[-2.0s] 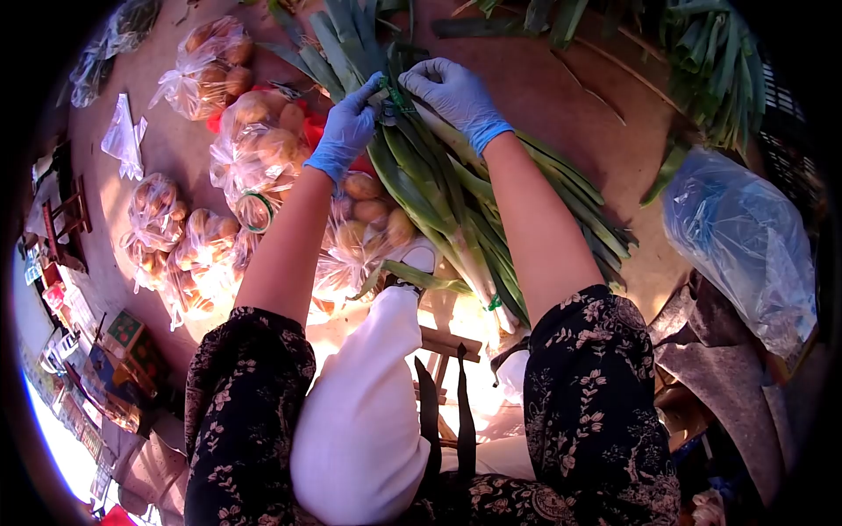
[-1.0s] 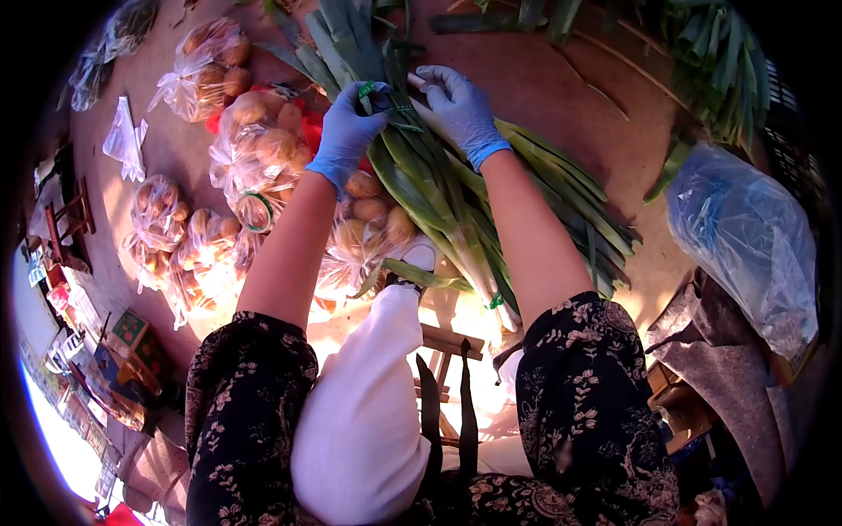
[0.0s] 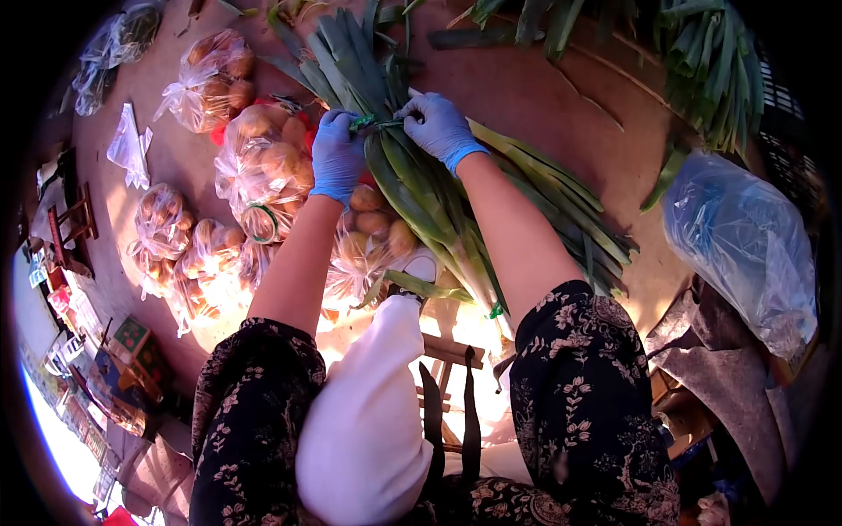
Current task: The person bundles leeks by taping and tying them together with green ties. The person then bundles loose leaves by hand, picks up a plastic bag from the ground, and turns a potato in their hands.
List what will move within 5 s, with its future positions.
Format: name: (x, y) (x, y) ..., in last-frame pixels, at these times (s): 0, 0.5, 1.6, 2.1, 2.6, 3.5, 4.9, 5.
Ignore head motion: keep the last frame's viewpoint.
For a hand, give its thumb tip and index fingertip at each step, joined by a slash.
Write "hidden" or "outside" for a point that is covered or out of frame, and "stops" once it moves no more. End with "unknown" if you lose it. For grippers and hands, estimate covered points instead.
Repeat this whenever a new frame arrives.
leek bundle with green tape bands: (410, 184) (403, 166) hidden outside outside (753, 100) hidden hidden
small bunch of long white-stemmed leeks: (520, 174) (520, 174) (520, 174) (520, 174) (520, 174) (520, 174) (497, 218) (538, 251)
left hand: (367, 127)/(359, 119) (407, 190)/(408, 176) unknown
right hand: (407, 116)/(406, 114) (425, 241)/(461, 187) unknown

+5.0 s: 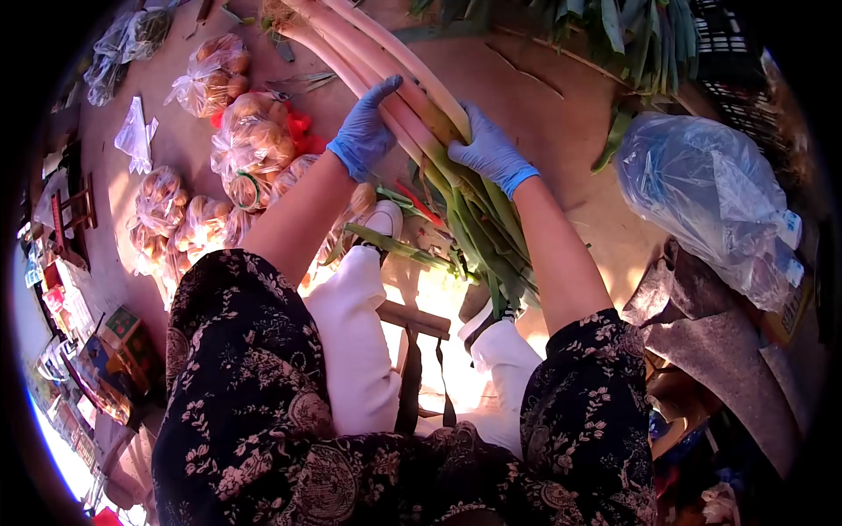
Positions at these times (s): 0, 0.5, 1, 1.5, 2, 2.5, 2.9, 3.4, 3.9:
small bunch of long white-stemmed leeks: (441, 151) outside outside outside (465, 127) (471, 135) (487, 135) stops
long thin green leaf strip: hidden hidden hidden hidden hidden (371, 170) (367, 126) (404, 180) (417, 189)

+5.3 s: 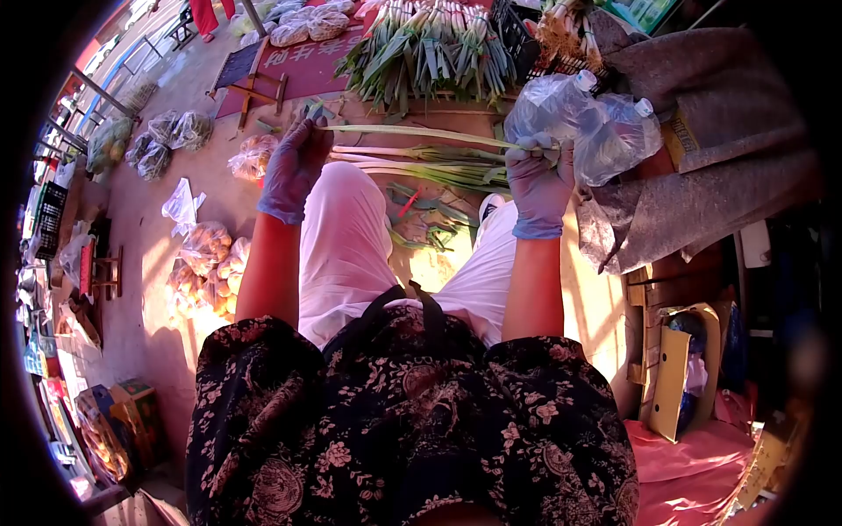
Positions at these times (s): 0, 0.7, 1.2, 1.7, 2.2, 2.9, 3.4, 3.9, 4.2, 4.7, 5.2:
small bunch of long white-stemmed leeks: (428, 163) (428, 163) (428, 163) (428, 163) (428, 163) (446, 172) (442, 179) (439, 186) (439, 191) stops
long thin green leaf strip: (418, 131) (482, 123) (419, 116) (417, 165) (428, 148) (461, 169) (458, 172) (450, 173) (448, 179) stops
left hand: (303, 125)/(308, 116) (473, 111)/(477, 107) (354, 128)/(355, 123) (348, 161)/(350, 156) (434, 150)/(437, 158) (467, 149)/(470, 149) (470, 149)/(467, 157) stops
right hand: (574, 145)/(560, 145) (512, 146)/(526, 126) (433, 125)/(426, 129) (425, 177)/(418, 182) (432, 156)/(426, 161) (461, 189)/(459, 188) (463, 186)/(460, 185) (479, 178)/(475, 177) stops

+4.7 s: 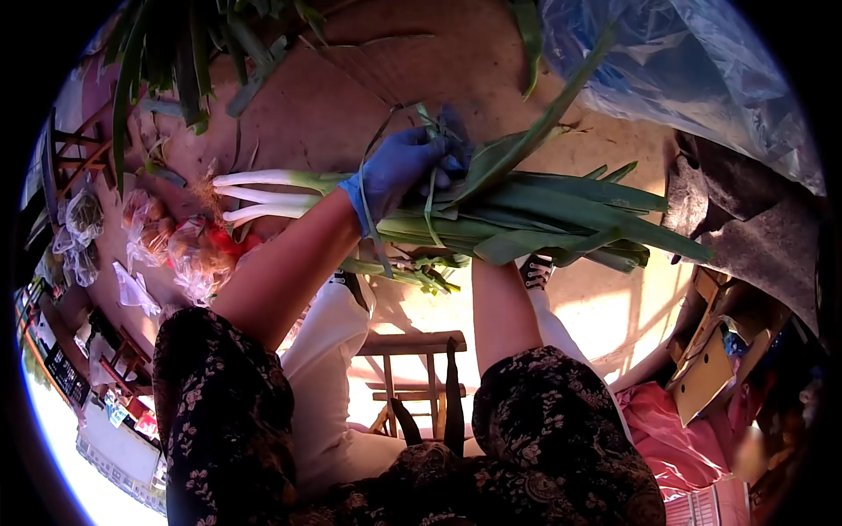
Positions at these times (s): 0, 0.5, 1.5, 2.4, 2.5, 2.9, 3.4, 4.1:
small bunch of long white-stemmed leeks: (414, 213) (415, 214) (407, 179) (413, 163) (414, 157) (413, 160) (404, 155) (398, 154)
long thin green leaf strip: (429, 204) (430, 201) (399, 151) (450, 134) (443, 139) (452, 143) (450, 143) (459, 128)
left hand: (446, 139)/(454, 142) (447, 136)/(453, 148) (413, 151)/(423, 158) (463, 143)/(465, 139) (453, 129)/(456, 123) (470, 137)/(473, 123) (465, 126)/(470, 117) (449, 154)/(449, 170)
right hand: (496, 161)/(485, 149) (497, 163)/(484, 152) (475, 157)/(452, 128) (471, 128)/(464, 123) (475, 124)/(470, 117) (470, 148)/(468, 141) (453, 155)/(448, 146) (459, 149)/(454, 141)

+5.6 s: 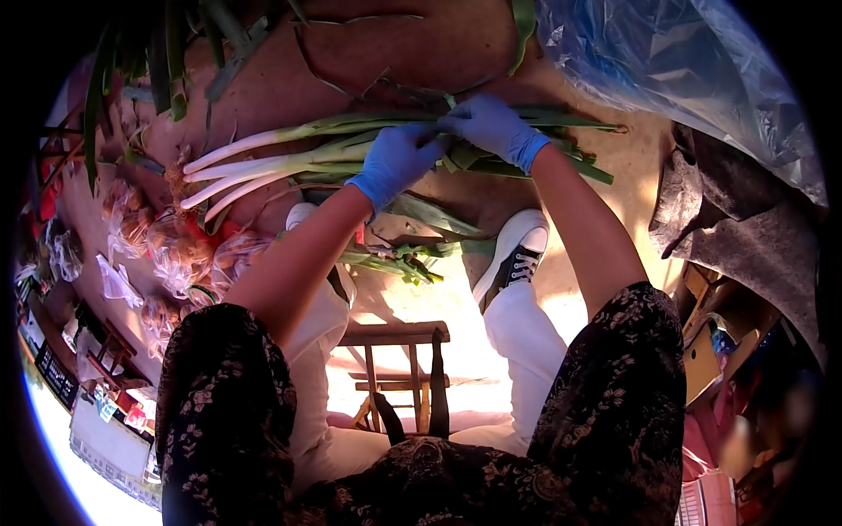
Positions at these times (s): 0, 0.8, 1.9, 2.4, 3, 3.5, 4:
left hand: (444, 141)/(434, 146) (440, 167)/(436, 169) (457, 132)/(452, 124) (432, 120)/(424, 90) (431, 127)/(426, 101) (448, 136)/(441, 126) (436, 145)/(427, 138)
right hand: (440, 124)/(447, 128) (473, 98)/(468, 95) (434, 128)/(443, 121) (448, 126)/(449, 109) (453, 133)/(451, 127) (454, 125)/(454, 125) (460, 115)/(454, 96)

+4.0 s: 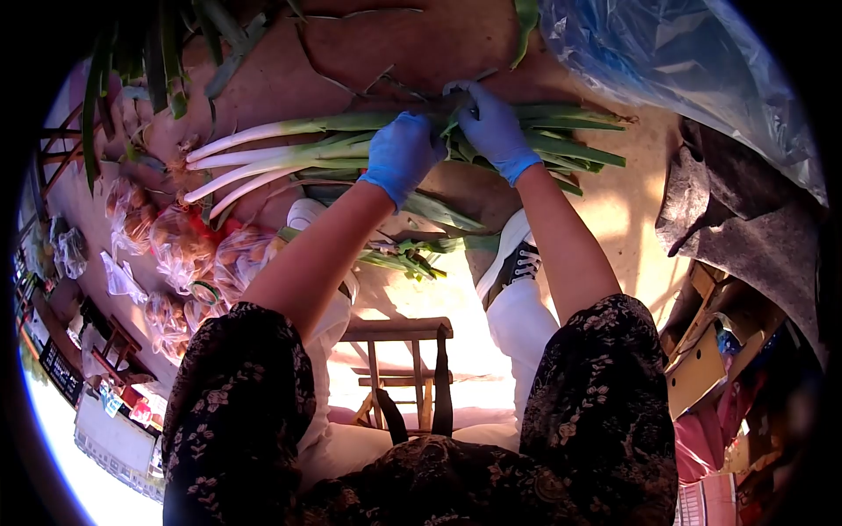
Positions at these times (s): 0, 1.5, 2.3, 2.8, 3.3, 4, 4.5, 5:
small bunch of long white-stemmed leeks: (382, 139) (292, 159) (331, 133) (322, 152) (307, 184) (305, 209) (300, 219) outside
roll of green tape: (205, 293) (205, 293) (205, 293) (205, 293) (205, 293) (202, 291) (204, 296) outside
bent green leek leaf scrap: hidden (197, 183) (168, 186) (184, 188) (184, 188) (184, 188) (184, 188) hidden
left hand: (436, 140)/(427, 132) (180, 187)/(207, 158) (108, 220)/(118, 194) (223, 175)/(253, 136) (224, 177)/(237, 161) (206, 295)/(203, 290) (206, 305)/(203, 307) unknown
right hand: (461, 108)/(455, 89) (326, 171)/(310, 134) (300, 148)/(294, 115) (299, 174)/(299, 134) (279, 203)/(283, 168) (292, 223)/(290, 196) (284, 231)/(281, 202) unknown

